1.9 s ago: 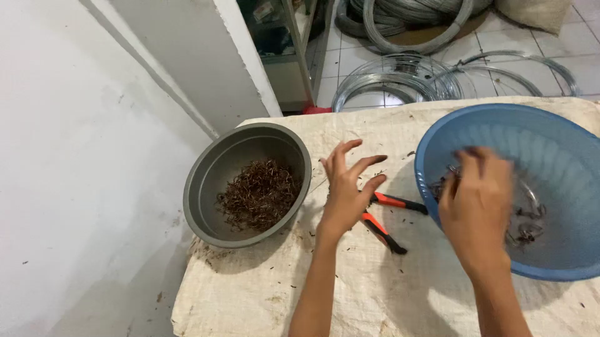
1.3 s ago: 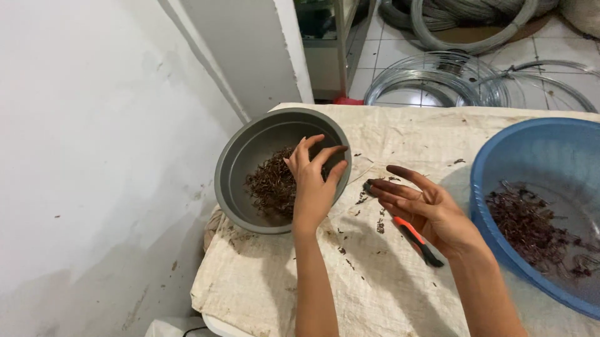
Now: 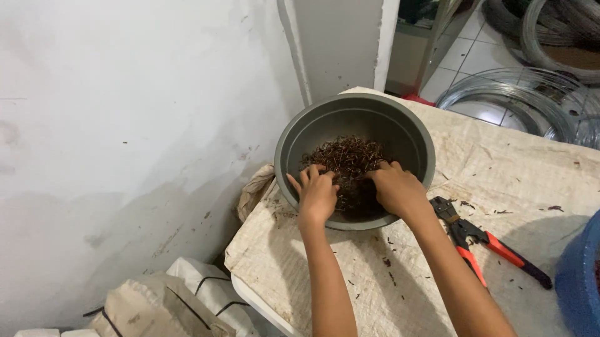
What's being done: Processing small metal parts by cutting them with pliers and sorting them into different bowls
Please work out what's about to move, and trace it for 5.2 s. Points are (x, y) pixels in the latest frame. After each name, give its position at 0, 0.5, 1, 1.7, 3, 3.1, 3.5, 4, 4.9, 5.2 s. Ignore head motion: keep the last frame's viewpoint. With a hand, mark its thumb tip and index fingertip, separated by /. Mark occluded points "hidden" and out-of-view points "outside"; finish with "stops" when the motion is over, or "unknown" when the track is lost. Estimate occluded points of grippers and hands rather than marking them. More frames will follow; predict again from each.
left hand: (338, 186)/(334, 179) (343, 193)/(339, 190) (349, 188)/(347, 182) (355, 178)/(355, 178) (360, 174)/(354, 175) (360, 173)/(355, 174) (352, 172)/(349, 173) (344, 180)/(339, 175) (357, 190)/(354, 189) (355, 180)/(353, 179)
right hand: (382, 192)/(374, 184) (375, 182)/(370, 168) (376, 174)/(374, 166) (378, 173)/(372, 163) (371, 183)/(370, 174) (373, 184)/(369, 175) (369, 184)/(362, 176) (373, 174)/(376, 167) (373, 183)/(370, 171) (371, 184)/(371, 169)

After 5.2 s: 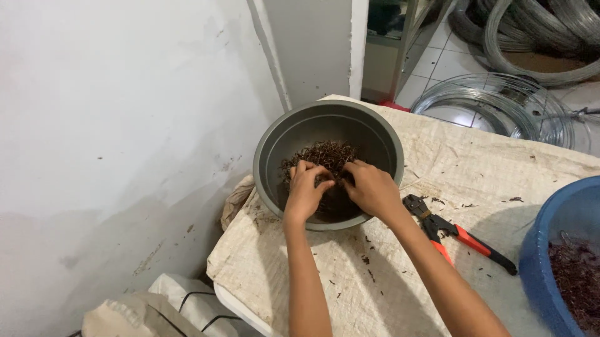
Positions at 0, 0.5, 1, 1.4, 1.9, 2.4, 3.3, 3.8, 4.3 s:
left hand: (332, 181)/(330, 181) (334, 180)/(331, 178) (335, 180)/(332, 177) (334, 178)/(332, 174) (327, 176)/(329, 172) (333, 180)/(328, 172) (333, 182)/(328, 178) (330, 185)/(326, 185) (352, 180)/(350, 180)
right hand: (346, 183)/(346, 170) (348, 189)/(341, 180) (345, 179)/(342, 175) (349, 182)/(345, 177) (349, 181)/(346, 175) (351, 175)/(350, 168) (350, 178)/(348, 169) (350, 180)/(349, 173) (369, 172)/(369, 165)

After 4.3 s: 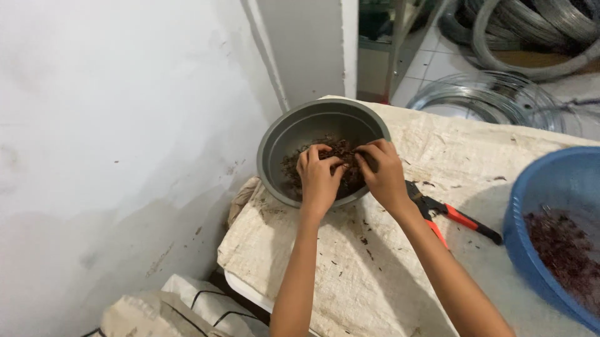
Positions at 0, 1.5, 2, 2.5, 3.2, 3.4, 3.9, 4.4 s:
left hand: (343, 165)/(342, 166) (319, 178)/(317, 167) (318, 186)/(315, 167) (313, 173)/(309, 165) (311, 166)/(305, 167) (311, 167)/(306, 168) (308, 167)/(302, 165) (307, 160)/(303, 162)
right hand: (357, 156)/(358, 150) (357, 171)/(357, 159) (341, 184)/(344, 175) (346, 179)/(349, 175) (346, 176)/(347, 179) (341, 176)/(345, 178) (336, 160)/(337, 152) (332, 152)/(332, 147)

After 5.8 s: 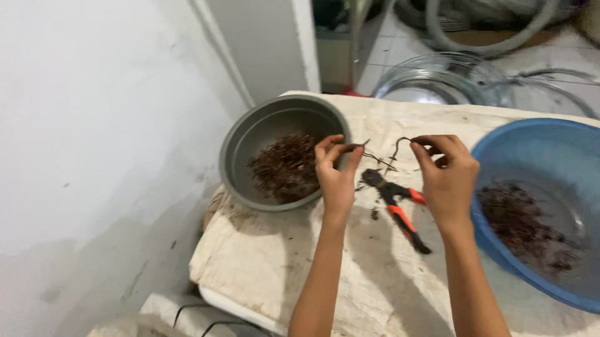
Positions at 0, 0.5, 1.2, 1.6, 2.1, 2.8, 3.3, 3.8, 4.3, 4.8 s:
long bent rusty wire piece: (389, 155) (534, 192) hidden hidden hidden hidden hidden hidden hidden hidden
left hand: (365, 149)/(359, 151) (510, 186)/(501, 179) (308, 167)/(300, 165) (290, 181)/(284, 176) (281, 191)/(283, 185) (287, 173)/(280, 169) (290, 164)/(287, 159) (292, 165)/(289, 162) stops
right hand: (412, 146)/(416, 140) (556, 202)/(561, 189) (373, 183)/(369, 172) (305, 169)/(302, 159) (303, 170)/(297, 169) (303, 161)/(297, 159) (300, 158)/(296, 150) (296, 156)/(296, 148) (295, 157)/(294, 150) (313, 177)/(300, 159)

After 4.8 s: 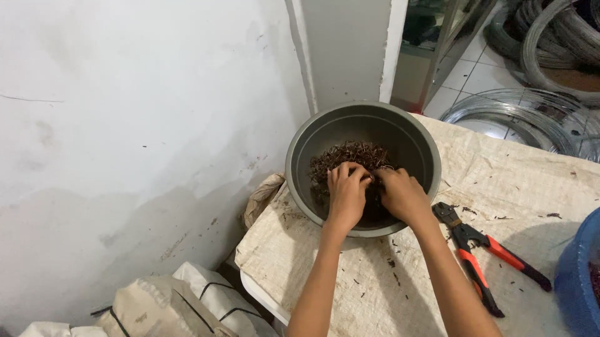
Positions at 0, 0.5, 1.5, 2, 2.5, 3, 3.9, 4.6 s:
left hand: (369, 177)/(369, 178) (350, 168)/(352, 168) (358, 176)/(355, 169) (357, 174)/(357, 167) (362, 176)/(358, 171) (360, 178)/(354, 173) (355, 173)/(352, 170) (374, 172)/(373, 164)
right hand: (389, 197)/(378, 174) (377, 180)/(374, 165) (376, 180)/(374, 165) (373, 178)/(374, 163) (374, 190)/(372, 169) (370, 192)/(365, 169) (376, 178)/(375, 171) (387, 170)/(389, 159)

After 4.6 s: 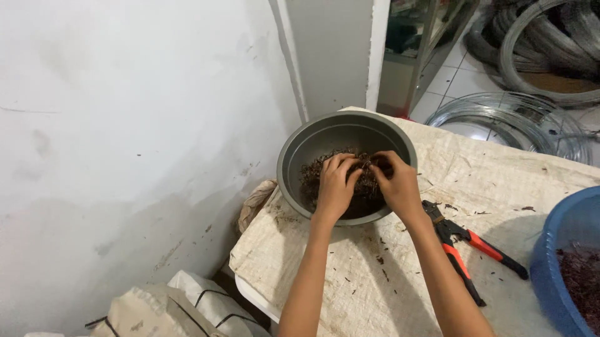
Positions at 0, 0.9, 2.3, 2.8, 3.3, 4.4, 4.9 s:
orange and black cutting pliers: (458, 237) (458, 237) (486, 225) (477, 225) (479, 225) (481, 224) (473, 224)
small twisted rusty wire piece: (367, 165) (478, 204) (451, 176) (449, 178) (458, 175) (460, 176) (461, 180)
left hand: (360, 169)/(359, 162) (479, 215)/(470, 207) (450, 173)/(446, 183) (448, 172)/(443, 177) (460, 174)/(453, 180) (462, 178)/(456, 182) (463, 178)/(456, 182)
right hand: (372, 167)/(374, 156) (483, 198)/(493, 185) (480, 235)/(491, 213) (464, 235)/(464, 237) (471, 245)/(466, 238) (474, 244)/(468, 239) (467, 245)/(466, 241)

